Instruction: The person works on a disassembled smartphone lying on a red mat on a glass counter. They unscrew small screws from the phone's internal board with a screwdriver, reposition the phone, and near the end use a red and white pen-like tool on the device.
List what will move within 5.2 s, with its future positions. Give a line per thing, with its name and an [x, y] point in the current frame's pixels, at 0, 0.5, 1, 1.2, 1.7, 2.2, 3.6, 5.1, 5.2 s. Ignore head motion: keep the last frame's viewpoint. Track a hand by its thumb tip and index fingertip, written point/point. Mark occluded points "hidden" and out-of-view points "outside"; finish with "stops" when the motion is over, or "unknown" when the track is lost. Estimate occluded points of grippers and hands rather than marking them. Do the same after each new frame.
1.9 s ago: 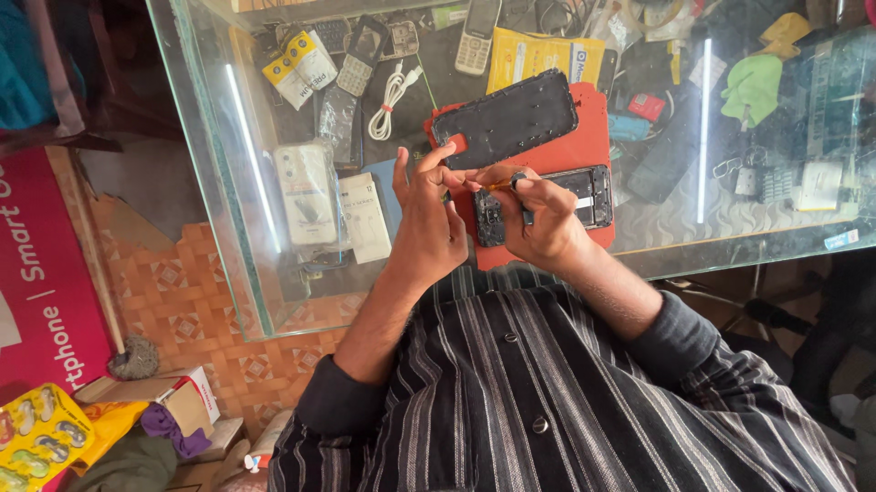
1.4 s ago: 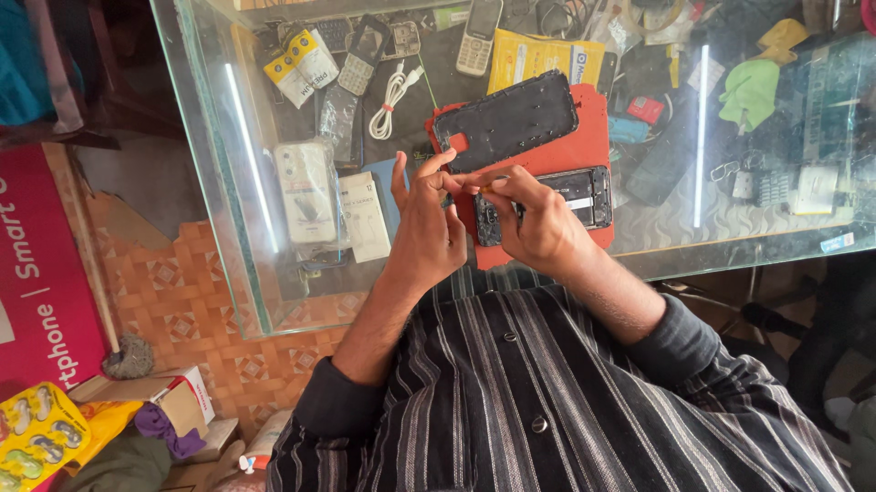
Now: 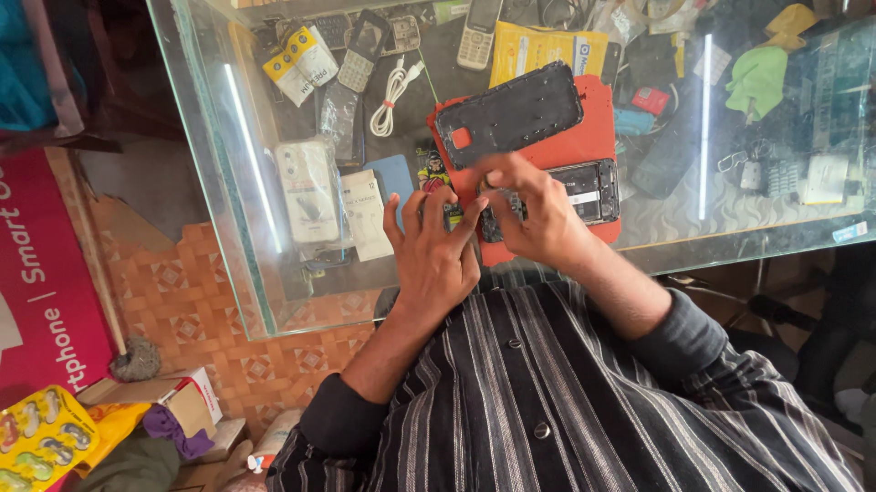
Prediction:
orange precision screwdriver: [487, 183] [487, 187] [661, 146] [703, 166] [704, 180] [654, 205] [509, 224] [503, 216] [502, 219]
left hand: [463, 236]/[482, 202] [466, 234]/[475, 201] [464, 202]/[486, 163] [510, 139]/[513, 124] [531, 97]/[526, 104] [527, 144]/[521, 143] [461, 234]/[455, 209] [499, 247]/[479, 208] [486, 254]/[481, 208]
right hand: [488, 200]/[503, 180] [474, 196]/[502, 179] [617, 147]/[708, 146] [665, 164]/[762, 169] [670, 181]/[762, 181] [630, 201]/[708, 211] [507, 230]/[526, 224] [492, 221]/[518, 205] [486, 240]/[521, 219]

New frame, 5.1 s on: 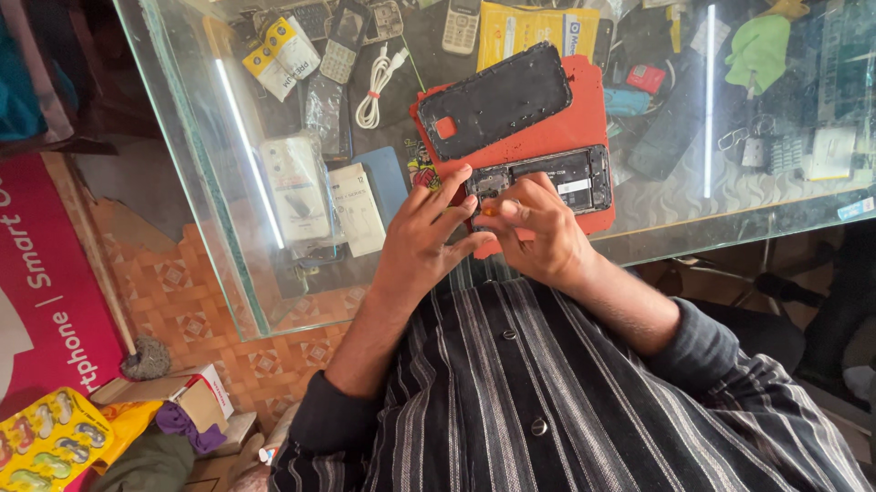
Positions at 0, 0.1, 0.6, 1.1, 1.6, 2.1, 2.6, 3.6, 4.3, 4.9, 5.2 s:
orange precision screwdriver: [491, 208] [490, 211] [487, 213] [491, 212] [488, 217] [493, 210] [496, 203] [550, 207] [535, 193] [521, 194] [513, 198]
left hand: [491, 239]/[468, 199] [479, 246]/[471, 199] [479, 248]/[471, 199] [487, 239]/[470, 199] [436, 185]/[456, 164] [522, 92]/[517, 96] [491, 118]/[484, 117] [506, 209]/[474, 189] [484, 205]/[490, 160] [484, 139]/[493, 122] [532, 113]/[527, 105]
right hand: [482, 213]/[504, 197] [477, 232]/[507, 211] [480, 234]/[498, 206] [472, 221]/[495, 197] [476, 224]/[501, 207] [489, 232]/[495, 224] [489, 216]/[495, 195] [536, 213]/[591, 200] [532, 201]/[555, 186] [505, 202]/[541, 179] [509, 208]/[532, 188]

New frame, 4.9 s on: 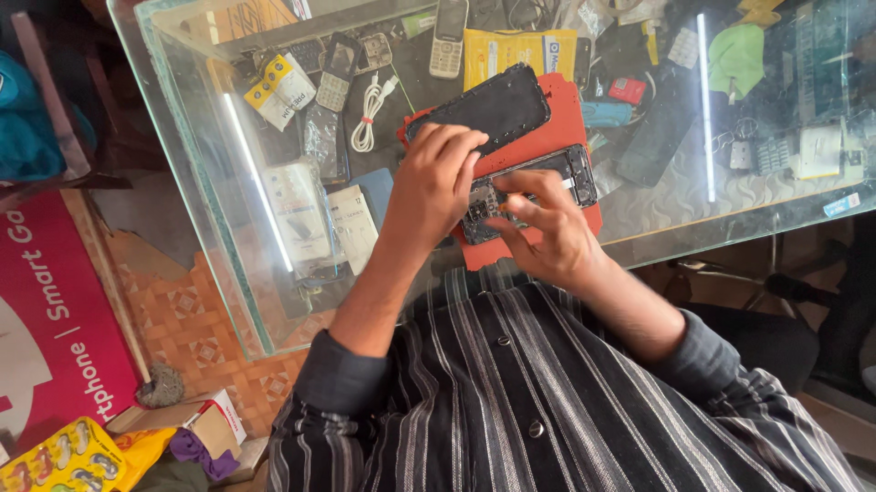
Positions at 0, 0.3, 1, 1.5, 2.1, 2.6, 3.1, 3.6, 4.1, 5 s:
orange precision screwdriver: [505, 206] [498, 210] [517, 205] [515, 203] [536, 213] [524, 216] [510, 180] [507, 180] [499, 170] [511, 175]
left hand: [469, 157]/[476, 140] [515, 130]/[509, 123] [505, 126]/[493, 118] [454, 213]/[419, 200] [483, 221]/[444, 206] [487, 220]/[449, 206] [474, 190]/[462, 169] [474, 191]/[465, 171] [467, 215]/[476, 183] [472, 215]/[479, 181]
right hand: [492, 215]/[520, 192] [496, 220]/[512, 200] [492, 211]/[531, 190] [499, 207]/[528, 186] [516, 218]/[579, 200] [510, 219]/[563, 208] [513, 185]/[527, 172] [504, 181]/[520, 162] [500, 182]/[513, 156] [496, 181]/[530, 160]

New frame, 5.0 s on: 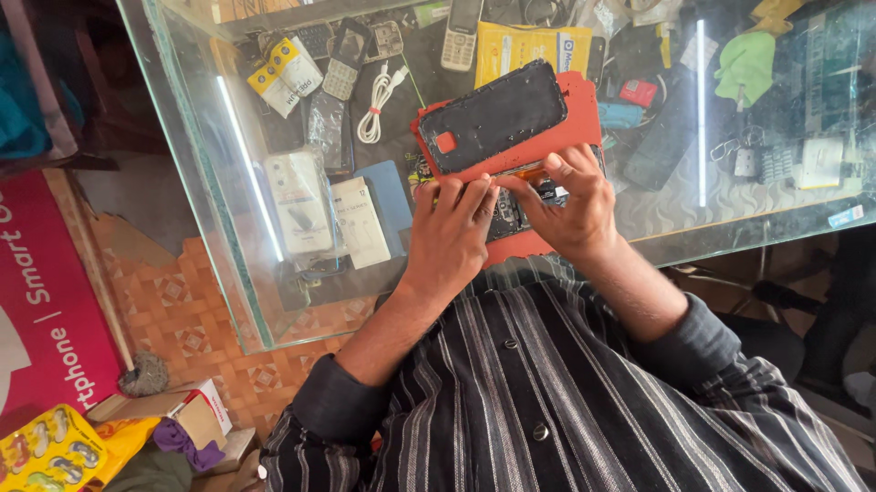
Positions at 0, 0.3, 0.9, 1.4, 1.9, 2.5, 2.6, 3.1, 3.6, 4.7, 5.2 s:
orange precision screwdriver: [528, 174] [524, 175] [517, 172] [685, 147] [717, 162] [654, 176] [643, 187] [616, 191] [617, 205] [594, 156] [576, 157]
opened black smartphone: [537, 193] [538, 193] [543, 193] [555, 186] [540, 187] [540, 187] [540, 187] [540, 187] [540, 187] [540, 187] [511, 190]
left hand: [481, 212]/[491, 178] [440, 224]/[467, 181] [461, 213]/[466, 185] [514, 247]/[508, 181] [501, 163]/[497, 143] [502, 130]/[504, 131] [502, 126]/[502, 125] [485, 161]/[471, 144] [536, 208]/[518, 176] [524, 171]/[546, 129] [523, 180]/[535, 133]
right hand: [509, 179]/[551, 159] [510, 178]/[550, 155] [506, 176]/[535, 149] [661, 145]/[744, 128] [691, 169]/[778, 154] [639, 184]/[708, 145] [628, 189]/[682, 147] [603, 193]/[648, 154] [595, 209]/[678, 190] [590, 165]/[627, 150] [564, 164]/[609, 143]

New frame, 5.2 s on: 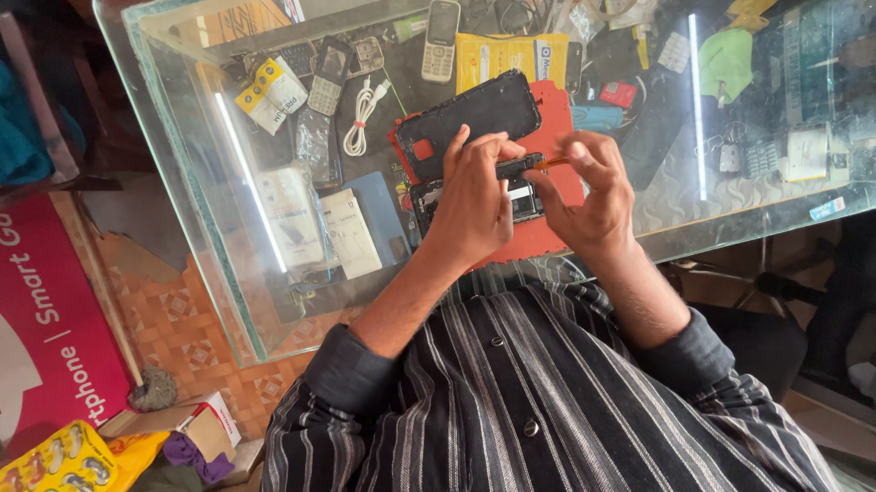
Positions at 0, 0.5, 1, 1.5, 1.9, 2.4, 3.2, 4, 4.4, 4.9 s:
orange precision screwdriver: [552, 163] [626, 137] [620, 148] [619, 184] [591, 216] [587, 217] [571, 218] [553, 216] [570, 213] [564, 216]
left hand: [503, 186]/[510, 141] [505, 191]/[510, 159] [534, 174]/[536, 172] [521, 188]/[514, 180] [525, 216]/[503, 192] [527, 214]/[504, 194] [518, 216]/[530, 191] [534, 221]/[529, 166] stops
right hand: [542, 169]/[580, 148] [613, 143]/[675, 120] [608, 155]/[666, 133] [606, 192]/[670, 171] [575, 220]/[643, 214] [572, 220]/[632, 213] [569, 223]/[598, 214] [547, 226]/[580, 217] [543, 213]/[595, 200] [545, 215]/[585, 207]

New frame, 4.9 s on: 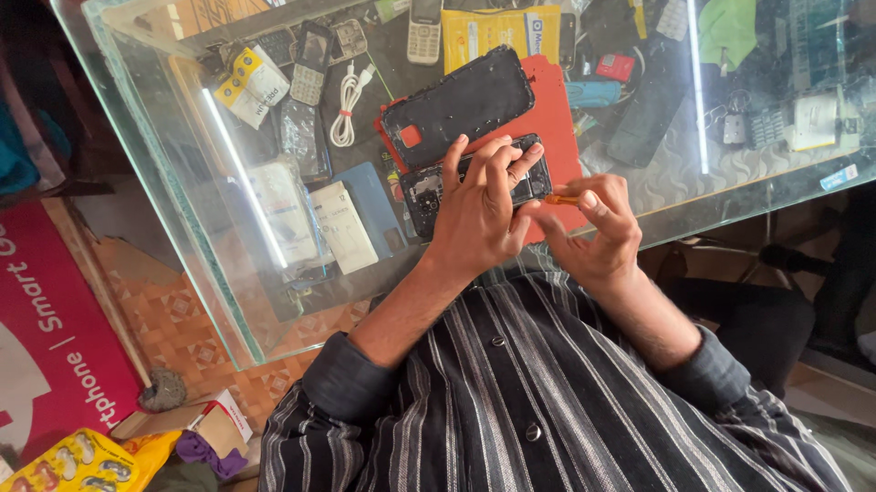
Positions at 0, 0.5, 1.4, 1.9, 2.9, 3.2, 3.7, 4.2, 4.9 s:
orange precision screwdriver: [563, 200] [562, 202] [574, 143] [573, 162] [570, 176] [566, 172] [564, 170] [565, 157] [627, 144]
opened black smartphone: [476, 187] [476, 187] [477, 190] [472, 203] [467, 205] [467, 204] [469, 204] [480, 193] [478, 192]
left hand: [531, 201]/[523, 143] [532, 202]/[523, 149] [531, 215]/[507, 155] [523, 189]/[513, 152] [513, 176]/[509, 166] [513, 177]/[508, 164] [515, 179]/[511, 166] [428, 122]/[427, 116] [470, 128]/[466, 132]
right hand: [543, 200]/[584, 190] [547, 199]/[589, 189] [546, 159]/[554, 144] [537, 180]/[538, 166] [539, 192]/[546, 183] [538, 184]/[539, 177] [536, 181]/[539, 172] [540, 162]/[552, 159] [622, 149]/[619, 127]

